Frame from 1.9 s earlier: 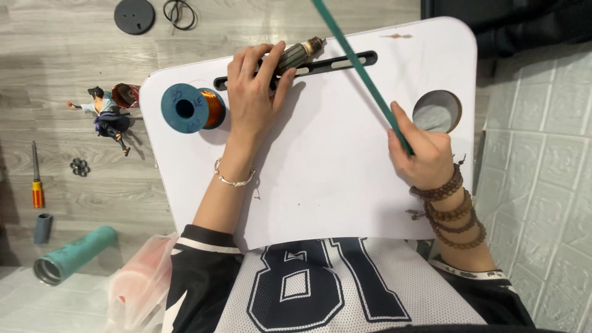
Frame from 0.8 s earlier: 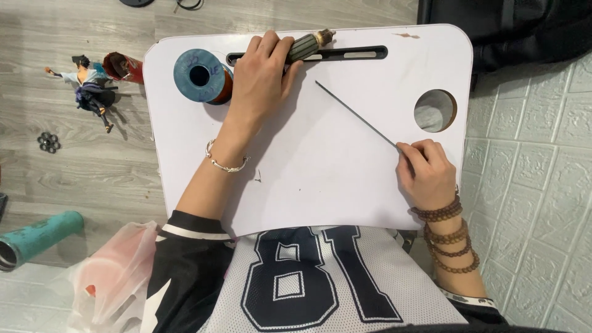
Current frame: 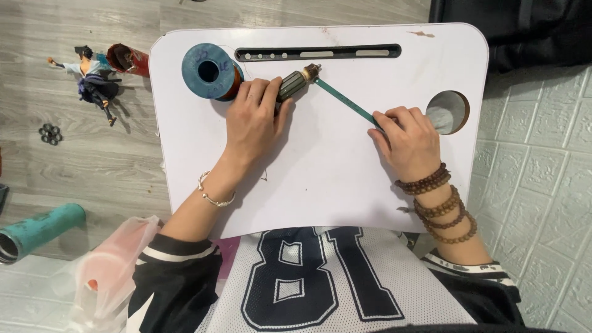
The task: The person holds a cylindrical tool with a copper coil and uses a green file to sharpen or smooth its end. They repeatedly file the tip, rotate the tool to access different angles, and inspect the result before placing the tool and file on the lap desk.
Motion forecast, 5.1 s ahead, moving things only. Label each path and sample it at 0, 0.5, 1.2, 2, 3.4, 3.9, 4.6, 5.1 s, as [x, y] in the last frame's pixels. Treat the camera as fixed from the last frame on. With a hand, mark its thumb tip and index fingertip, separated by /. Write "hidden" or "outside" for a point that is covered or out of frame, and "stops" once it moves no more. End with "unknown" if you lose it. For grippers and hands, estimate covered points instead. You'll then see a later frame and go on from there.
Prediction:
green hacksaw blade (file): [366, 116] [371, 110] [372, 93] [329, 140] [336, 141] [371, 137] [364, 142] [358, 142]
right hand: [373, 129]/[376, 114] [379, 116]/[382, 114] [370, 98]/[392, 59] [327, 107]/[322, 90] [340, 106]/[339, 72] [381, 103]/[383, 71] [371, 104]/[371, 72] [364, 104]/[364, 72]

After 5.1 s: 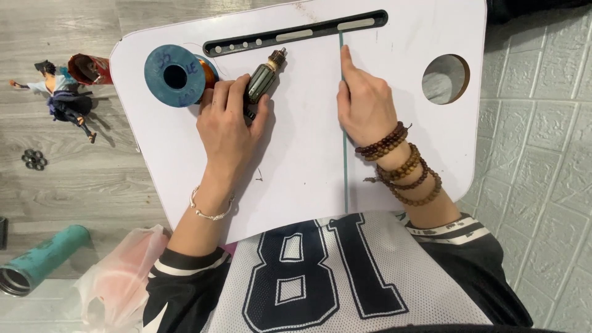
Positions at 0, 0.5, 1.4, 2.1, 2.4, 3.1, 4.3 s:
green hacksaw blade (file): [344, 128] [343, 127] [312, 140] [321, 136] [348, 130] [354, 78] [434, 111]
right hand: [347, 84]/[344, 47] [349, 85]/[346, 47] [308, 93]/[304, 58] [321, 87]/[318, 52] [354, 85]/[354, 48] [367, 101]/[347, 80] [397, 89]/[393, 91]

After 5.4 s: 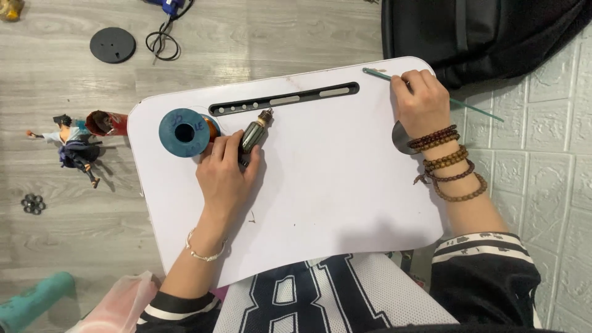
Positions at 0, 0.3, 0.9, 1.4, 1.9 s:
green hacksaw blade (file): [433, 94] [447, 85] [404, 141] [372, 145] [340, 177]
cylindrical motor armature: [252, 137] [251, 135] [257, 132] [262, 132] [252, 176]
left hand: [253, 146]/[242, 131] [258, 144]/[243, 130] [263, 143]/[248, 127] [271, 136]/[257, 116] [446, 253]/[486, 217]
right hand: [400, 82]/[395, 78] [423, 70]/[415, 68] [366, 117]/[360, 110] [327, 136]/[319, 132] [431, 62]/[370, 43]

